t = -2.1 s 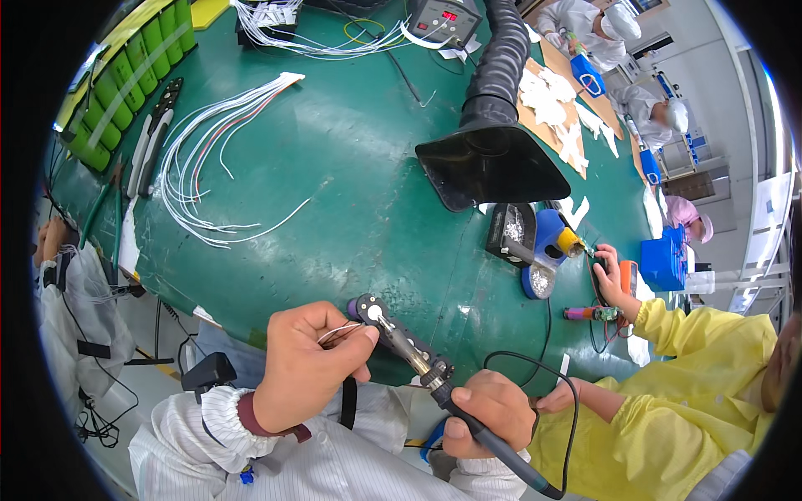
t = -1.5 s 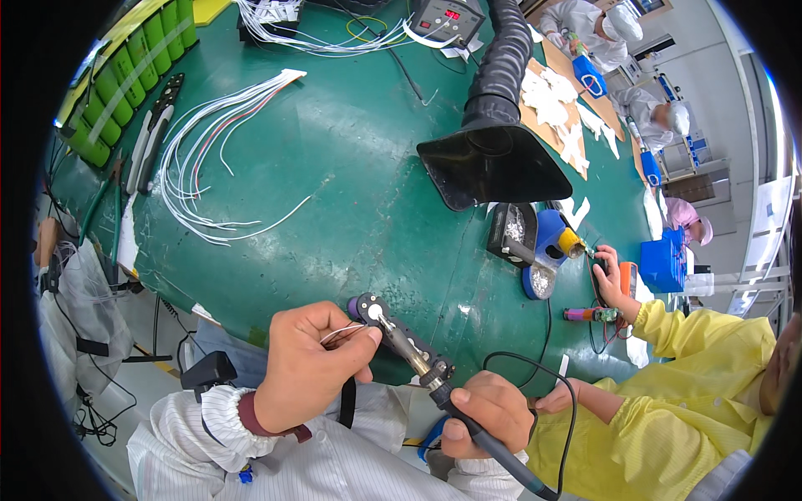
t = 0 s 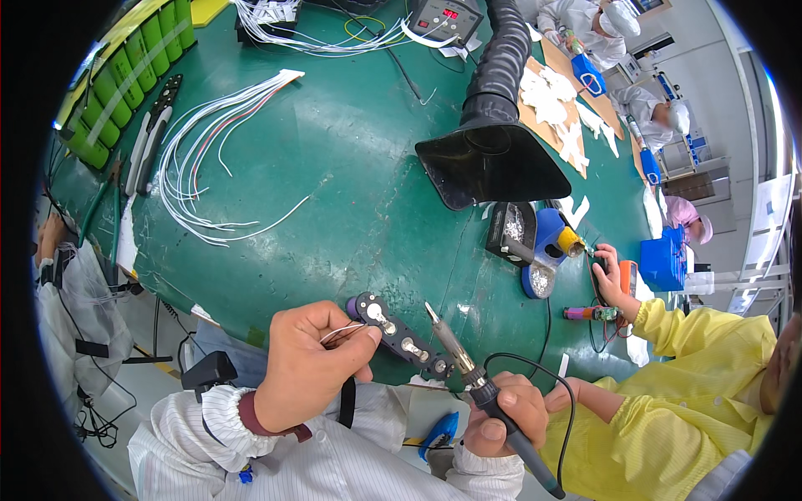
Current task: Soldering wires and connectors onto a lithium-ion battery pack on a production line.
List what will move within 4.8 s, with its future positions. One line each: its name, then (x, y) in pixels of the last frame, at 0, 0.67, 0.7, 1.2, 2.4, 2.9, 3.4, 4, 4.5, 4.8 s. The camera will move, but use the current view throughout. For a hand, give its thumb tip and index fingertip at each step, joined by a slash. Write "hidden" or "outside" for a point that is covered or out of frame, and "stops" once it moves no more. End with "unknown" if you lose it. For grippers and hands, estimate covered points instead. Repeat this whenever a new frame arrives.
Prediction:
soldering iron: (484, 392) (486, 392) (486, 392) (488, 391) (478, 371) (496, 408) (523, 436) (511, 436) (504, 424) (500, 387)
thin white and black wire lead with small connector: (337, 331) (334, 332) (334, 332) (332, 333) (335, 379) (328, 383) (302, 389) (290, 375) (326, 396) (403, 410)
right hand: (474, 422)/(501, 394) (476, 438)/(504, 393) (476, 437)/(503, 392) (479, 437)/(507, 394) (382, 391)/(427, 406) (390, 427)/(447, 447) (418, 464)/(482, 476) (401, 468)/(467, 481) (407, 450)/(463, 468) (415, 413)/(469, 423)

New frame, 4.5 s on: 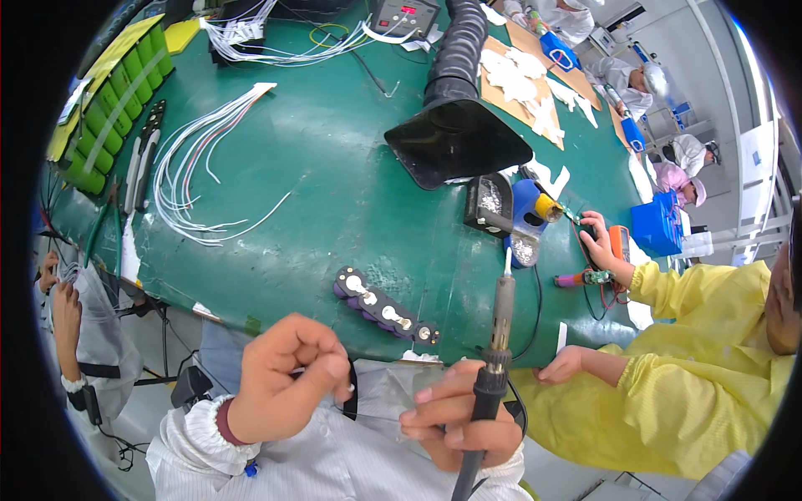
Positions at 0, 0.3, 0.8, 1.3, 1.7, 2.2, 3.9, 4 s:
soldering iron: (490, 385) (484, 349) (500, 350) (462, 333) (443, 326) (514, 338) (432, 367) (431, 368)
purple-cell battery pack in black holder: (382, 309) (382, 309) (382, 309) (380, 314) (352, 291) stops
thin white and black wire lead with small connector: (313, 366) (391, 380) (344, 357) (328, 352) (305, 331) (310, 340) (331, 330) hidden
left hand: (349, 368)/(345, 357) (391, 399)/(395, 376) (380, 355)/(372, 360) (359, 343)/(355, 348) (338, 324)/(335, 332) (338, 326)/(331, 329) (352, 323)/(341, 320) unknown
right hand: (398, 419)/(450, 431) (404, 382)/(454, 385) (454, 386)/(492, 352) (402, 351)/(439, 349) (382, 348)/(410, 337) (487, 416)/(528, 335) (430, 387)/(436, 366) (429, 388)/(434, 369)

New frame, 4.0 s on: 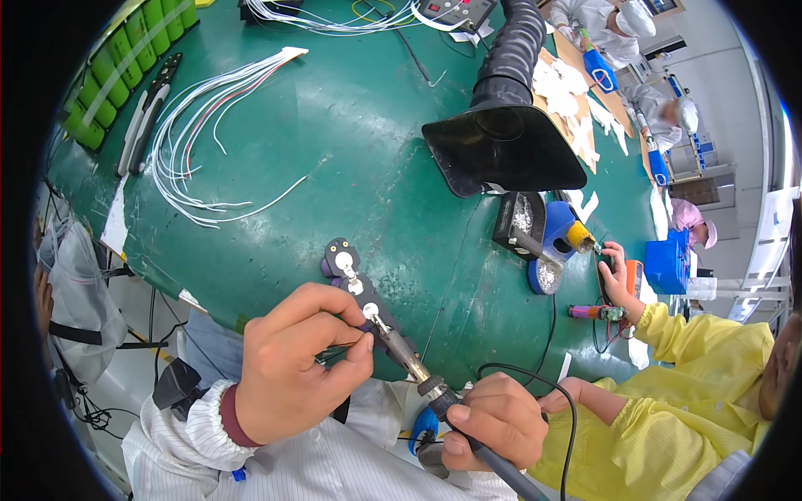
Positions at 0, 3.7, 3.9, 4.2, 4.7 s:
soldering iron: (446, 403) (463, 405) stops
right hand: (439, 422)/(451, 408) (464, 429)/(482, 405) (466, 456)/(486, 404) (468, 429)/(486, 405) (471, 431)/(491, 404)

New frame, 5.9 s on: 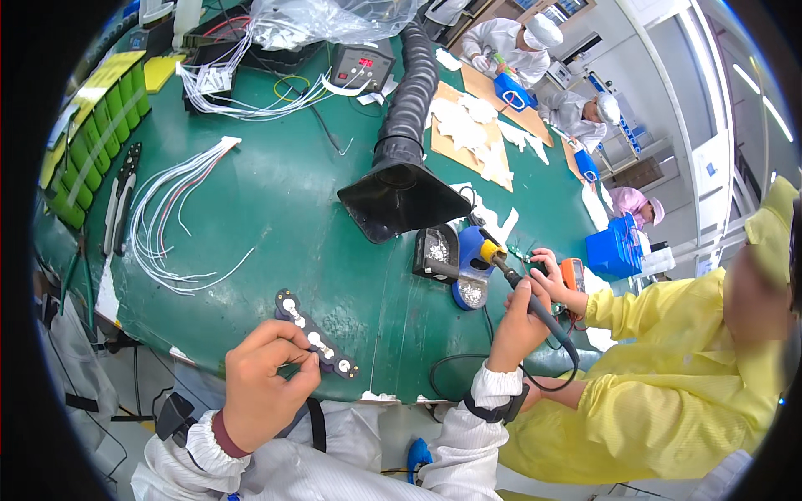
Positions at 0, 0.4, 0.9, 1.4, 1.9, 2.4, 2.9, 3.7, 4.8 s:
soldering iron: (520, 286) (504, 267) stops
purple-cell battery pack in black holder: (315, 337) (315, 337) (309, 337) (318, 340) (330, 357) (331, 360) (329, 352) (345, 343) (345, 342)
thin white and black wire lead with small connector: (291, 364) (290, 371) (231, 385) (231, 352) (292, 310) (302, 307) (310, 284) (356, 264) (351, 260)
left hand: (309, 363)/(304, 363) (308, 367)/(304, 357) (186, 323)/(196, 339) (207, 229)/(223, 250) (351, 163)/(347, 191) (361, 169)/(353, 188) (350, 142)/(369, 177) (406, 125)/(424, 173) (395, 131)/(414, 169)
right hand: (525, 283)/(524, 280) (401, 356)/(410, 322) (332, 373)/(341, 357) (374, 359)/(359, 366) (372, 370)/(354, 384) (372, 372)/(350, 387) (361, 366)/(343, 381) (365, 359)/(353, 384) (373, 278)/(373, 272)

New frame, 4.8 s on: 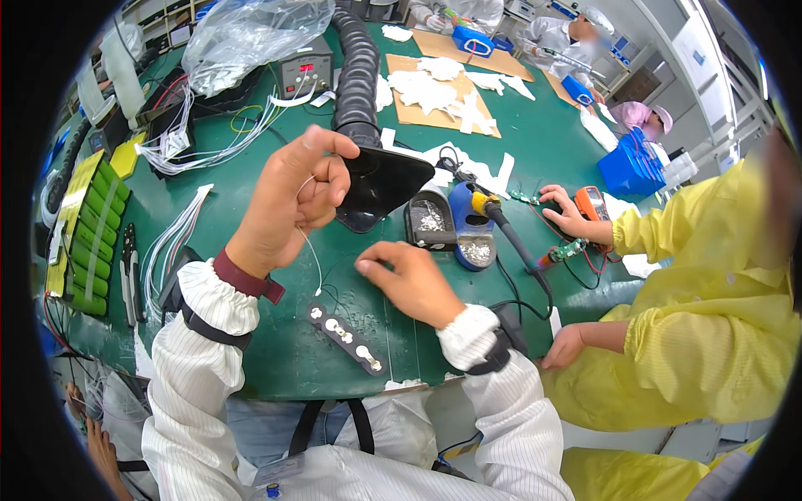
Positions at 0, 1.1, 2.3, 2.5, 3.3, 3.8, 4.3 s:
thin white and black wire lead with small connector: (316, 261) (356, 277) (370, 271) (364, 260) (376, 264) (367, 257) (377, 263)
left hand: (310, 126)/(351, 152) (371, 225)/(379, 202) (350, 269)/(356, 257) (342, 269)/(347, 254) (346, 250)/(348, 260) (358, 243)/(358, 258) (351, 231)/(348, 245)
right hand: (364, 269)/(366, 262) (419, 267)/(408, 268) (372, 293)/(375, 270) (379, 268)/(377, 263) (373, 280)/(386, 245) (375, 278)/(378, 270) (412, 278)/(423, 268)

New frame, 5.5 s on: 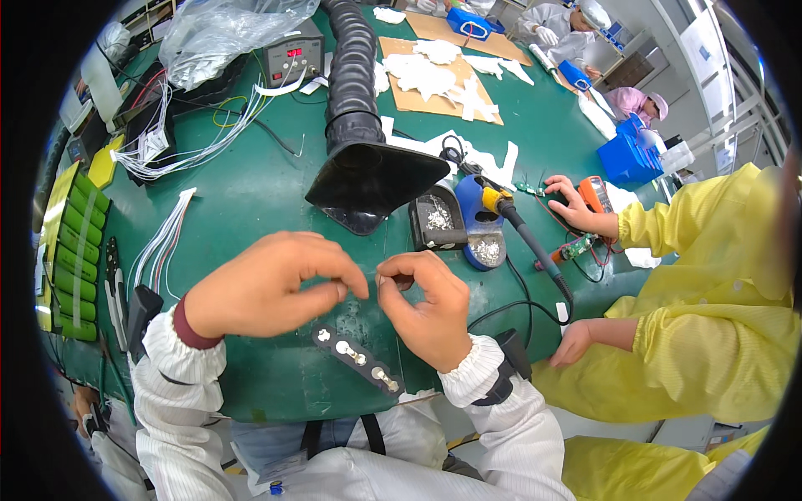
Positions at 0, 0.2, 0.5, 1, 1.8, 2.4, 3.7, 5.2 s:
soldering iron: (513, 217) (513, 217) (513, 217) (513, 217) (537, 224) (457, 439) (396, 430) (425, 448)
left hand: (339, 293)/(360, 291) (347, 296)/(353, 291) (354, 319)/(347, 317) (360, 330)/(355, 327) (361, 331)/(357, 325) (355, 328)/(350, 319) (360, 344)/(355, 336) (356, 339)/(350, 334)
right hand: (385, 283)/(390, 273) (382, 282)/(386, 274) (385, 278)/(388, 267) (388, 287)/(388, 270) (533, 217)/(537, 210) (473, 459)/(487, 437) (400, 440)/(409, 437) (430, 470)/(449, 455)

